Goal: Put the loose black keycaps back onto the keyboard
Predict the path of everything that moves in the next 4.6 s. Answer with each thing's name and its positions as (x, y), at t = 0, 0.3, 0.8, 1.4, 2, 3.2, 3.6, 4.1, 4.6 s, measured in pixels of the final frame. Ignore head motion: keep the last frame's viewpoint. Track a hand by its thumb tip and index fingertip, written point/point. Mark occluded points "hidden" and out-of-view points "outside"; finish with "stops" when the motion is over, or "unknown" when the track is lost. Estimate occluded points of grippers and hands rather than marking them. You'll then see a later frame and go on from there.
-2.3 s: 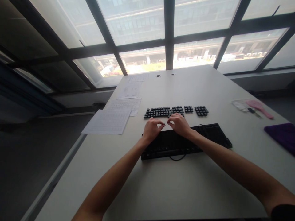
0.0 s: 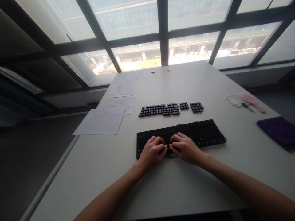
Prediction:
small black keycap: (167, 147) (175, 148) (175, 148) (175, 148) (175, 148) hidden hidden hidden hidden
small black keycap: (170, 147) (178, 148) (178, 148) (178, 148) (178, 148) hidden hidden hidden hidden
small black keycap: (165, 114) (165, 114) (165, 115) (165, 116) (170, 136) (175, 143) (175, 144) (175, 145) hidden
small black keycap: (167, 114) (167, 114) (167, 115) (167, 115) (173, 131) (178, 142) (178, 143) (178, 144) hidden
left hand: (166, 148)/(167, 149) (166, 147)/(168, 148) (164, 115)/(166, 113) (165, 118)/(166, 118) (170, 137)/(172, 136) (174, 144)/(175, 145) (174, 145)/(176, 146) (175, 146)/(176, 148) (174, 139)/(176, 141)
right hand: (171, 147)/(172, 150) (171, 146)/(171, 147) (169, 116)/(168, 116) (168, 116)/(168, 118) (175, 130)/(174, 131) (179, 143)/(178, 147) (179, 143)/(178, 147) (179, 145)/(179, 147) (180, 142)/(180, 144)

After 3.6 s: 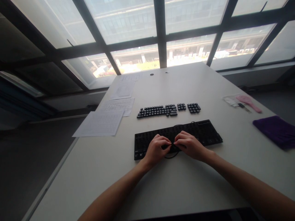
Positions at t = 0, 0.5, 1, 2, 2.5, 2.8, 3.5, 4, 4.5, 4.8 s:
small black keycap: (168, 115) (168, 115) (168, 115) (168, 117) (179, 139) (181, 143) (181, 144) hidden hidden hidden
long black Shift keycap: (173, 114) (173, 114) (173, 114) (173, 117) (184, 130) (186, 136) (185, 142) (185, 140) (187, 134) (189, 132)
left hand: (171, 146)/(173, 146) (172, 146)/(173, 149) (171, 139)/(172, 141) (167, 117)/(169, 118) (178, 139)/(180, 138) (180, 144)/(181, 143) (181, 146)/(182, 145) (180, 144)/(184, 139) (181, 143)/(182, 142) (183, 142)/(182, 144)
right hand: (176, 144)/(175, 148) (176, 145)/(176, 148) (177, 143)/(177, 145) (175, 117)/(174, 118) (188, 132)/(186, 132) (189, 138)/(187, 138) (189, 140)/(187, 143) (189, 141)/(188, 146) (192, 136)/(189, 138) (194, 134)/(191, 135)

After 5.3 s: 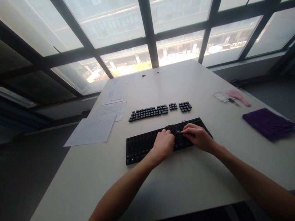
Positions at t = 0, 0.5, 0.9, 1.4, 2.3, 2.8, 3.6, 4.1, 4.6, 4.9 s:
long black Shift keycap: (179, 132) (183, 133) (186, 158) (186, 157) (186, 157) (186, 157) (183, 158) (176, 141) stops
left hand: (174, 143)/(173, 145) (174, 142)/(173, 144) (174, 141)/(173, 145) (174, 141)/(172, 144) (174, 141)/(172, 143) (173, 141)/(172, 143) (170, 148)/(172, 149) (174, 143)/(175, 142) (174, 144)/(176, 144) (175, 146)/(176, 146)
right hand: (184, 134)/(182, 135) (188, 137)/(184, 136) (188, 158)/(188, 159) (181, 138)/(180, 142) (184, 139)/(181, 140) (181, 139)/(180, 140) (188, 156)/(186, 160) (179, 141)/(177, 145) (181, 141)/(176, 145) (186, 142)/(178, 145)

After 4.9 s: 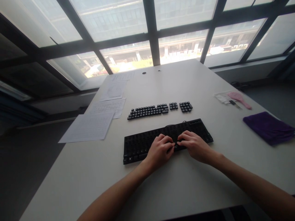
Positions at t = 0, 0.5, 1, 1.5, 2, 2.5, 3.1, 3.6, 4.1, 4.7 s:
wide black numpad keycap: (184, 111) (184, 111) (184, 111) (184, 111) (185, 111) (195, 121) (200, 135) (200, 136) (200, 138) hidden
left hand: (174, 147)/(176, 147) (174, 146)/(174, 148) (172, 146)/(174, 141) (179, 118)/(180, 115) (184, 112)/(185, 112) (191, 124)/(193, 123) (198, 138)/(200, 139) stops
right hand: (186, 143)/(177, 145) (187, 143)/(180, 145) (190, 137)/(183, 140) (193, 110)/(189, 110) (187, 111)/(186, 113) (200, 119)/(198, 120) (203, 135)/(201, 138) (203, 135)/(201, 139) (205, 137)/(201, 139) (195, 114)/(194, 114)

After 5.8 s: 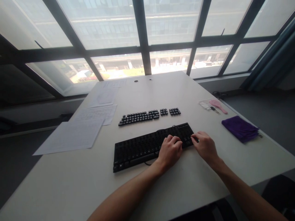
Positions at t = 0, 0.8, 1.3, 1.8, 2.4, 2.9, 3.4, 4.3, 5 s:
wide black Shift keycap: (122, 125) (122, 125) (122, 125) (122, 125) (122, 125) (122, 125) (121, 126) (120, 127) (116, 155)
left hand: (181, 145)/(183, 144) (182, 146)/(183, 145) (182, 146)/(183, 145) (182, 145)/(183, 144) (181, 145)/(183, 144) (182, 145)/(183, 144) (134, 127)/(137, 123) (119, 129)/(122, 128) (113, 161)/(115, 160)
right hand: (192, 136)/(191, 138) (193, 138)/(191, 139) (193, 137)/(191, 139) (194, 137)/(193, 139) (197, 137)/(191, 140) (198, 138)/(192, 140) (172, 130)/(167, 131) (123, 126)/(125, 129) (122, 151)/(120, 153)

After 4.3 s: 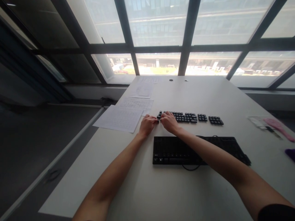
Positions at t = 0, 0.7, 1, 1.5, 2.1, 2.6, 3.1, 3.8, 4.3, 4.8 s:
wide black Shift keycap: (158, 120) (160, 146) (161, 149) (160, 150) (159, 152) stops
left hand: (157, 122)/(159, 121) (156, 150)/(158, 150) (157, 152)/(159, 152) (156, 151)/(160, 152) (158, 155)/(159, 155) (158, 154)/(158, 155) stops
right hand: (161, 120)/(161, 123) (164, 144)/(163, 145) (164, 150)/(162, 151) (163, 151)/(162, 152) (162, 152)/(161, 157) (163, 151)/(162, 153) (163, 152)/(161, 154) (163, 151)/(162, 155) (164, 151)/(163, 156) (164, 152)/(163, 158)

